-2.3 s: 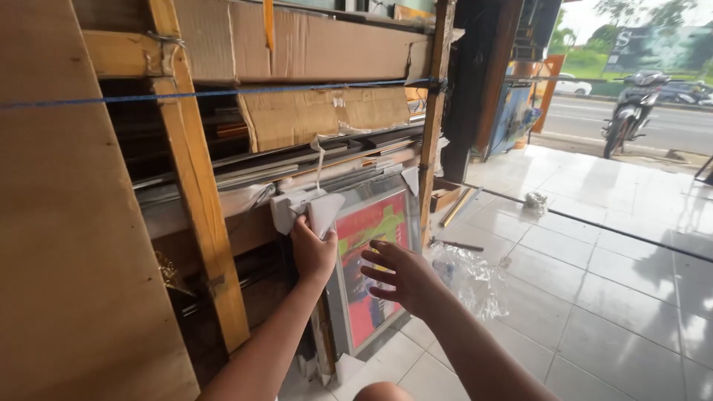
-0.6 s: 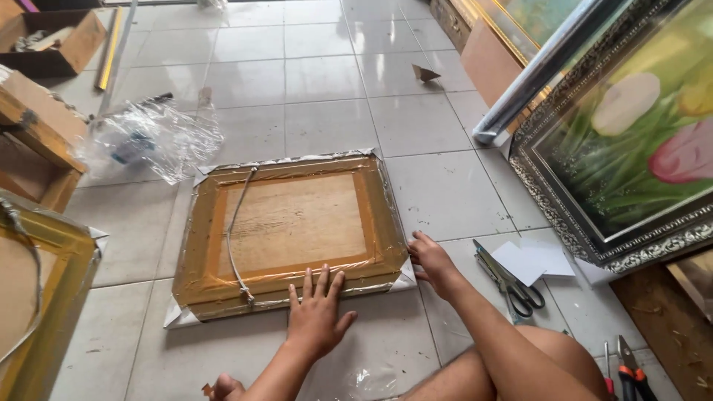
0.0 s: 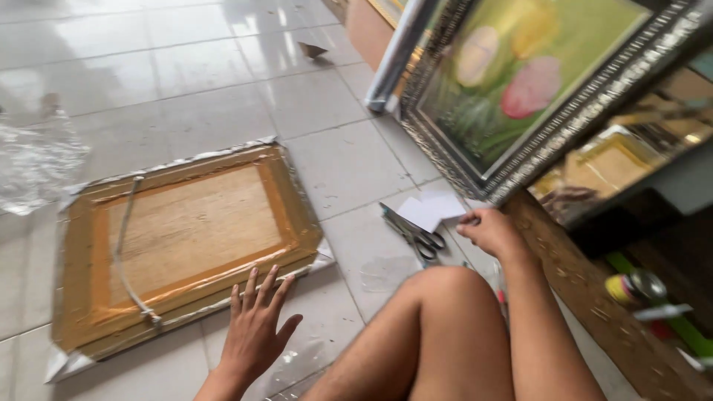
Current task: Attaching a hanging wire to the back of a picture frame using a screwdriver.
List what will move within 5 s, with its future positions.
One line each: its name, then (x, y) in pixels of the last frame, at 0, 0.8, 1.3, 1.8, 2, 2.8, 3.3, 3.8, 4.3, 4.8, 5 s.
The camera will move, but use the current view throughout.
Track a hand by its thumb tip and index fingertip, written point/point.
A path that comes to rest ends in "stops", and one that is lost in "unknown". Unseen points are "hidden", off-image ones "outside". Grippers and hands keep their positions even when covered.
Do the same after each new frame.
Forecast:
small plastic-wrapped picture frame: (187, 243) (187, 243) (187, 243) (187, 243) (187, 243) (187, 243) (187, 243) (187, 243) (200, 227) (246, 209) (241, 207)
screwdriver with clear handle and red collar: (501, 296) (352, 235) (253, 263) (222, 276) (232, 289) (205, 287) (214, 290) (213, 286) (256, 285) (230, 263) (253, 242)
silver hanging wire: (117, 254) (117, 254) (117, 254) (117, 254) (117, 254) (117, 254) (117, 254) (117, 254) (117, 254) (117, 254) (183, 245)
left hand: (300, 318)/(289, 276) (273, 305)/(268, 276) (255, 287)/(242, 291) (221, 295)/(219, 277) (230, 304)/(234, 283) (223, 300)/(226, 281) (238, 304)/(240, 284) (247, 298)/(255, 286) (94, 321)/(51, 349) (254, 285)/(253, 266) (264, 289)/(265, 271)
right hand: (462, 231)/(463, 227) (364, 210)/(369, 193) (296, 226)/(284, 235) (295, 257)/(286, 250) (287, 264)/(276, 261) (286, 257)/(280, 252) (295, 221)/(295, 220) (225, 286)/(224, 259) (264, 254)/(287, 240) (267, 241)/(279, 224) (293, 214)/(313, 201)

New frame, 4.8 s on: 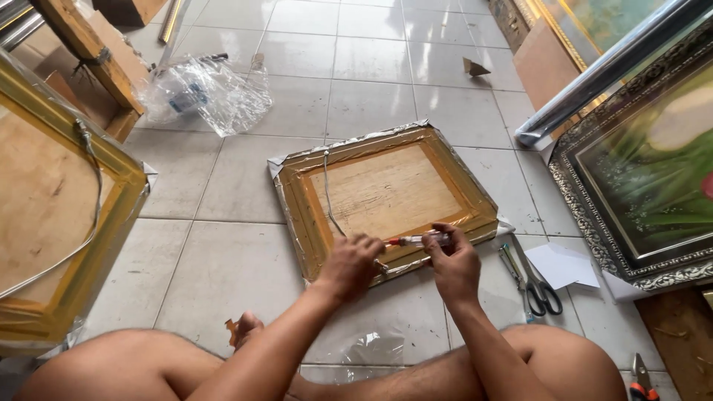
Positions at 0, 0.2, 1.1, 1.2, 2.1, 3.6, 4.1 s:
screwdriver with clear handle and red collar: (414, 239) (452, 232) (406, 247) (405, 247) (403, 250) (398, 233) (394, 241)
left hand: (375, 266)/(382, 250) (386, 274)/(394, 259) (374, 266)/(377, 266) (374, 266)/(377, 266) (375, 262)/(375, 264) (380, 270)/(381, 262) (384, 270)/(384, 265)
right hand: (423, 235)/(433, 225) (461, 222)/(478, 218) (403, 250)/(410, 228) (401, 252)/(408, 229) (395, 258)/(406, 232) (395, 234)/(397, 219) (420, 226)/(394, 228)

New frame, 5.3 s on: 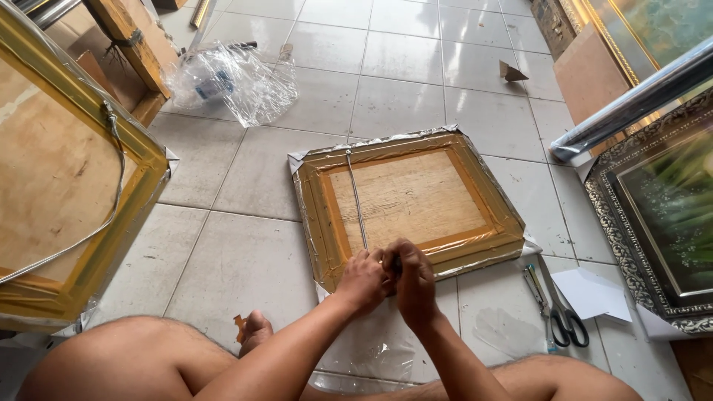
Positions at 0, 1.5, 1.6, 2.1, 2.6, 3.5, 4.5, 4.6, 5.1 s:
screwdriver with clear handle and red collar: (397, 263) (423, 254) (411, 246) (418, 255) (410, 251) (416, 248) (455, 260) (469, 259) (443, 269)
right hand: (407, 241)/(386, 268) (451, 230)/(420, 246) (421, 241)/(413, 235) (434, 236)/(431, 236) (412, 239)/(412, 234) (443, 230)/(410, 241) (514, 240)/(478, 231) (526, 237)/(490, 228) (480, 235)/(448, 236)

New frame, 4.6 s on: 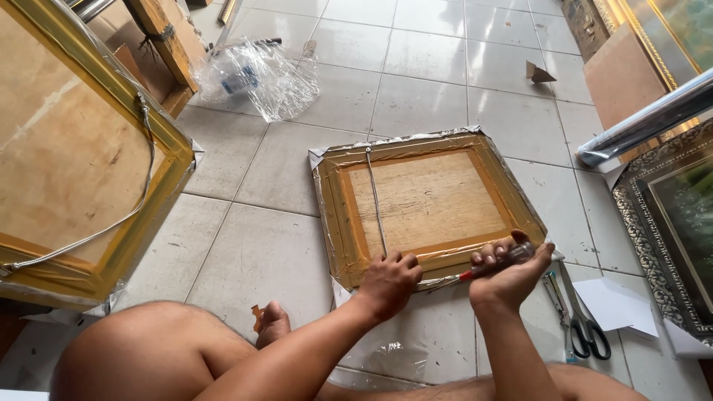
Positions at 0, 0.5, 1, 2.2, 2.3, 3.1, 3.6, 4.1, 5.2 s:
small plastic-wrapped picture frame: (427, 208) (424, 207) (422, 208) (432, 203) (432, 203) (432, 203) (429, 208) (427, 206) (390, 177)
screwdriver with clear handle and red collar: (494, 263) (466, 272) (465, 276) (454, 288) (454, 289) (446, 267) (583, 298) outside (462, 255)
silver hanging wire: (377, 206) (375, 207) (371, 206) (399, 199) (397, 199) (403, 203) (397, 203) (405, 202) (386, 203)
left hand: (411, 278)/(413, 278) (407, 272)/(404, 268) (408, 263)/(399, 265) (430, 246)/(425, 260) (425, 245)/(427, 261) (435, 247)/(426, 275) (416, 279)/(411, 270) (427, 275)/(412, 272) (395, 252)/(351, 223)
right hand: (556, 244)/(518, 233) (506, 240)/(473, 239) (441, 251)/(445, 257) (428, 265)/(430, 254) (425, 264)/(429, 257) (424, 266)/(423, 266) (560, 303)/(570, 311) (702, 400)/outside (446, 259)/(452, 264)

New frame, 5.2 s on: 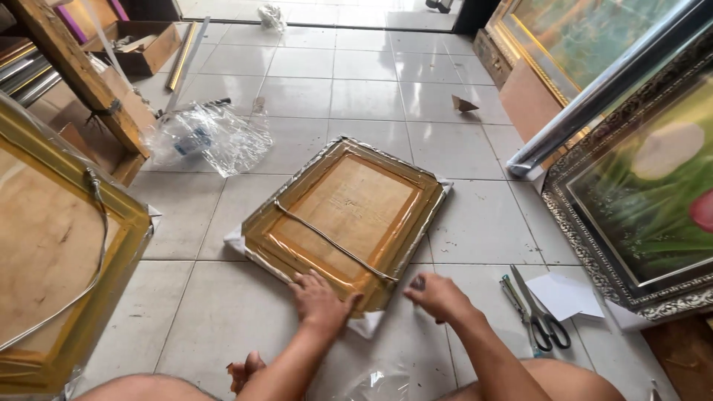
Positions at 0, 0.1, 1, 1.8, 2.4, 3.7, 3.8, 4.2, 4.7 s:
small plastic-wrapped picture frame: (343, 221) (352, 225) (364, 227) (383, 240) stops
screwdriver with clear handle and red collar: (420, 285) (417, 289) (453, 269) (409, 269) (406, 273) (396, 277) (395, 278) (396, 277) (395, 271)
silver hanging wire: (332, 245) (332, 245) (332, 245) (332, 245) (429, 242) stops
left hand: (359, 292)/(312, 271) (379, 306)/(326, 302) (393, 360)/(368, 370) (368, 334)/(373, 315) (377, 317)/(378, 312) stops
right hand: (406, 292)/(413, 296) (396, 300)/(416, 306) (439, 274)/(452, 261) (409, 257)/(410, 239) (405, 259)/(402, 245) (413, 252)/(399, 250) (416, 252)/(394, 257) (413, 251)/(406, 254) (421, 246)/(395, 249)

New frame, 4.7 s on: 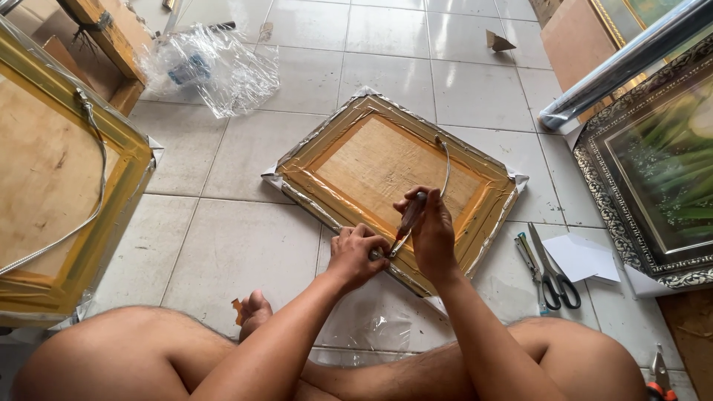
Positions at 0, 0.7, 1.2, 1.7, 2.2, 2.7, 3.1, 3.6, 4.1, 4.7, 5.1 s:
screwdriver with clear handle and red collar: (410, 217) (420, 222) (417, 223) (408, 235) (393, 242) (412, 230) (414, 231) (408, 232) (404, 231) (403, 232) (410, 229)
right hand: (441, 191)/(412, 194) (448, 195)/(442, 193) (424, 198)/(434, 196) (398, 245)/(403, 241) (393, 257)/(397, 253) (392, 250)/(400, 241) (389, 249)/(398, 239) (387, 253)/(393, 239) (386, 252)/(392, 239) (387, 249)/(389, 238) (395, 248)/(397, 238)

